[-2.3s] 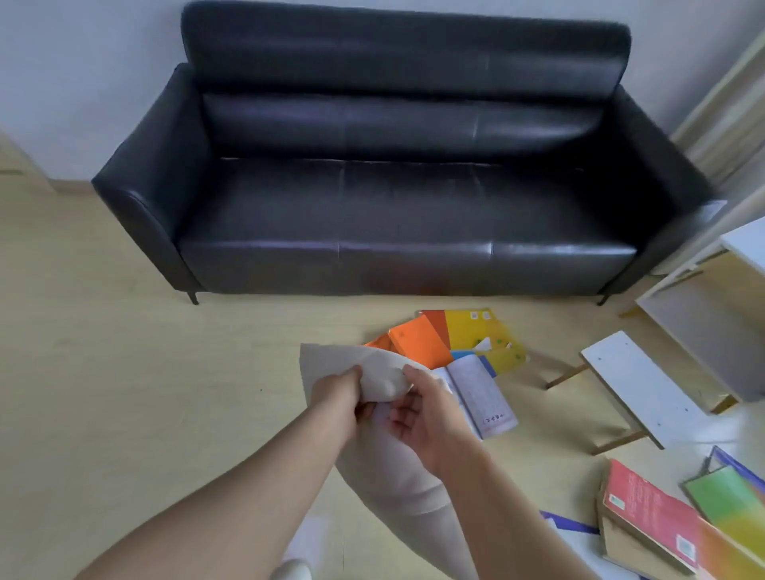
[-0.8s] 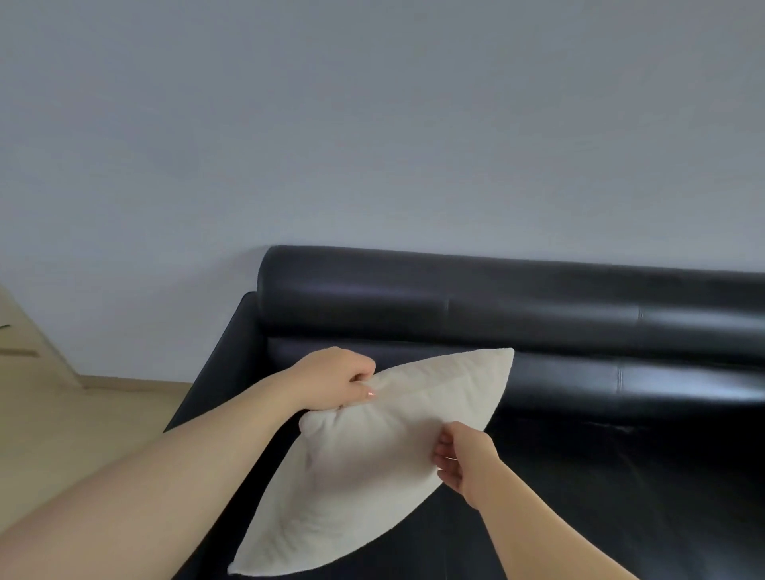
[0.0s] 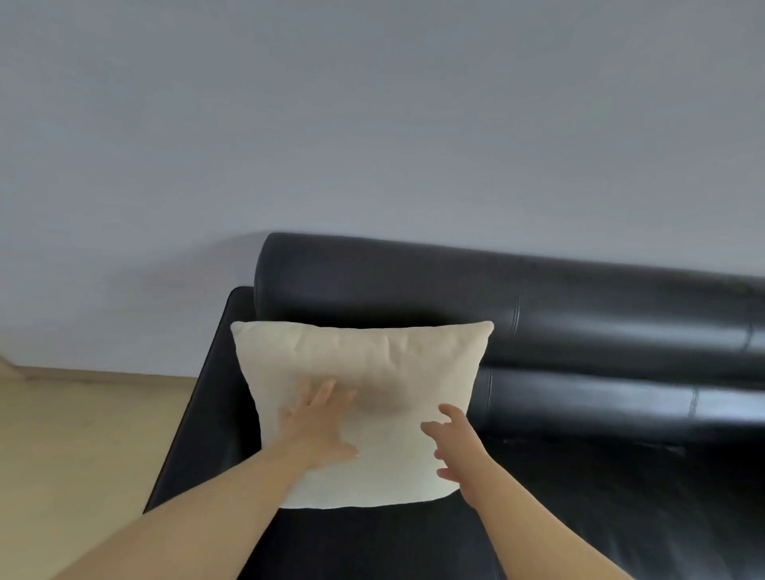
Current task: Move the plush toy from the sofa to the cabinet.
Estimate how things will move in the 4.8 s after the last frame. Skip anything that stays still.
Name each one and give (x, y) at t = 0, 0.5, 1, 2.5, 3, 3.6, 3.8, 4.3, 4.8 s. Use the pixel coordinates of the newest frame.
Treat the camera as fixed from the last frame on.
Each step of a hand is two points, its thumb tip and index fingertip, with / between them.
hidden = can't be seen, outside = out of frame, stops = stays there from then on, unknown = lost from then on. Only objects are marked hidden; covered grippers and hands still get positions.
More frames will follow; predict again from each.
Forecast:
square cream cushion: (363, 413) (358, 415) (356, 396) stops
left hand: (354, 443)/(351, 382) (350, 435)/(351, 379) (394, 452)/(390, 410) unknown
right hand: (424, 423)/(435, 402) (415, 397)/(417, 377) (448, 460)/(455, 448) unknown

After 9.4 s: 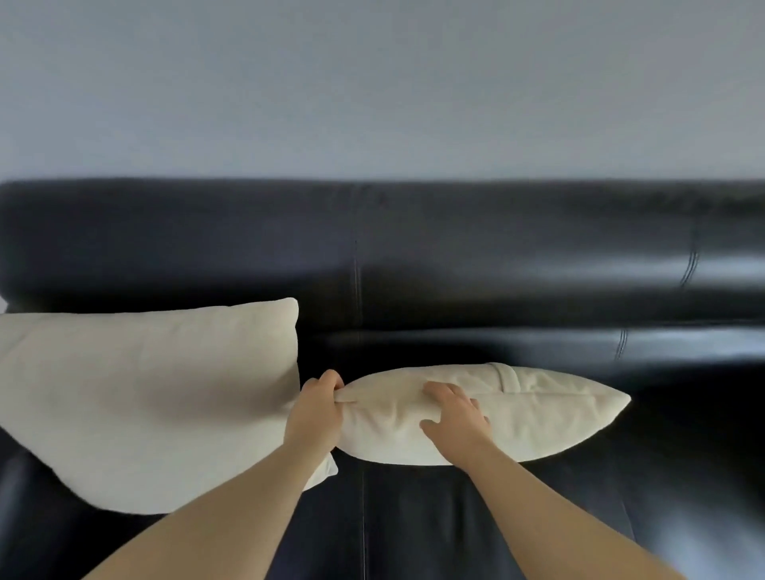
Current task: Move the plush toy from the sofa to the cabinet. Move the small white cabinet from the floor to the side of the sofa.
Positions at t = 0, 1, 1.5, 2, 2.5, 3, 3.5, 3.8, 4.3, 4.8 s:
small rectangular cream cushion: (460, 413) (455, 408) (445, 427) (445, 427) (445, 427) hidden hidden hidden hidden hidden
left hand: (328, 391)/(340, 391) (342, 408)/(364, 363) (401, 409)/(409, 382) (507, 549)/(528, 508) unknown
right hand: (425, 413)/(420, 376) (391, 412)/(388, 384) (435, 436)/(439, 405) outside/(561, 549) unknown

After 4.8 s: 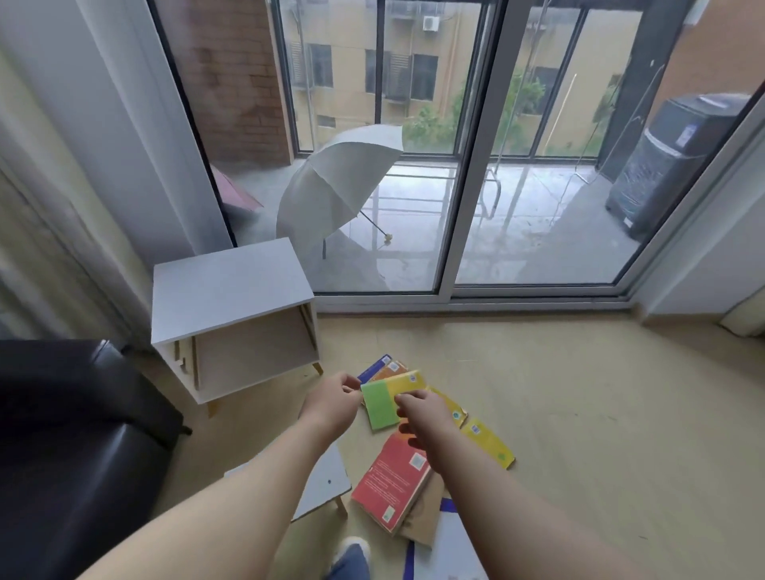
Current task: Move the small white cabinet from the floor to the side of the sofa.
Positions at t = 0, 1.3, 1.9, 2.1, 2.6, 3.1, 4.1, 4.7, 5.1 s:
thick brown book: (424, 512) (424, 512) (424, 512) (424, 512) (424, 512) (424, 512) (424, 512) (424, 512) (429, 494)
left hand: (356, 386)/(361, 380) (450, 304)/(455, 305) (420, 276)/(425, 281) (414, 305)/(419, 310) (419, 388)/(422, 392) (406, 405)/(408, 410) (399, 444)/(394, 440) (404, 454)/(399, 457) (410, 463)/(402, 467)
right hand: (397, 397)/(392, 401) (477, 316)/(472, 320) (433, 295)/(430, 293) (430, 315)/(428, 311) (424, 396)/(421, 397) (411, 418)/(407, 419) (412, 478)/(416, 483) (420, 480)/(426, 491) (419, 481)/(445, 498)

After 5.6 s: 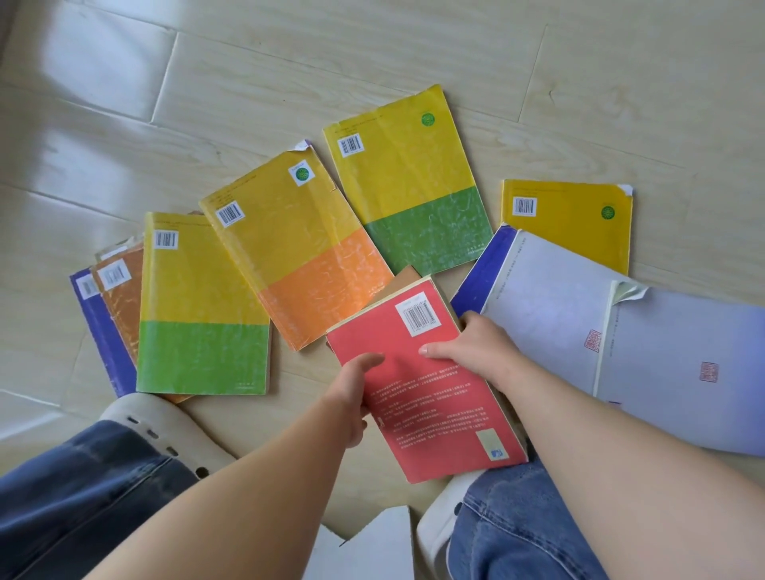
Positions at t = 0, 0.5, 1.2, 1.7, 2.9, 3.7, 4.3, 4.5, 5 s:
thick red book: (427, 380) (354, 348) outside hidden outside outside outside outside hidden
thick brown book: (412, 299) (453, 392) outside hidden outside outside outside outside hidden
left hand: (384, 358)/(379, 375) (277, 335)/(310, 357) unknown
right hand: (415, 349)/(442, 332) (345, 311)/(356, 297) unknown

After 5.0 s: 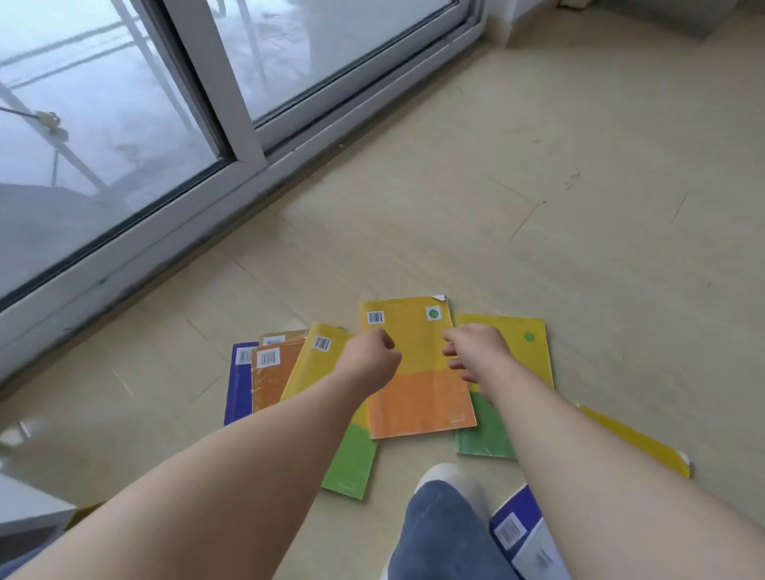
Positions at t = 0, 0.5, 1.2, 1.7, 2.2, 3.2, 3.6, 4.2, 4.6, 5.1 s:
yellow and orange book: (415, 366) (415, 362) (404, 361) (405, 361) (379, 373) (343, 377) (335, 450) (299, 455) (273, 458) (284, 458)
yellow and green book: (508, 377) (508, 377) (508, 377) (499, 369) (497, 368) (387, 366) (348, 373) (303, 367) (265, 367) (259, 369)
yellow and green book: (335, 407) (335, 407) (335, 407) (335, 407) (335, 407) (335, 407) (302, 427) (287, 443) (280, 482) (297, 480)
orange-brown book: (274, 373) (274, 373) (274, 373) (274, 373) (274, 373) (274, 373) (275, 373) (251, 371) hidden hidden
dark blue book: (240, 383) (240, 383) (240, 383) (240, 383) (240, 383) (240, 383) (240, 383) (230, 375) (216, 370) (212, 380)
left hand: (389, 348)/(390, 346) (403, 370)/(397, 366) (382, 379)/(343, 381) (370, 379)/(355, 378) (341, 386)/(328, 383) (333, 408)/(322, 394) (317, 394)/(276, 369) (276, 395)/(241, 391) (258, 397)/(213, 410) (261, 406)/(249, 401)
right hand: (449, 335)/(443, 343) (460, 383)/(462, 379) (463, 405)/(452, 387) (450, 413)/(471, 374) (460, 408)/(466, 366) (402, 405)/(437, 394) (368, 410)/(398, 395) (333, 403)/(347, 392) (308, 400)/(331, 384) (292, 390)/(321, 380)

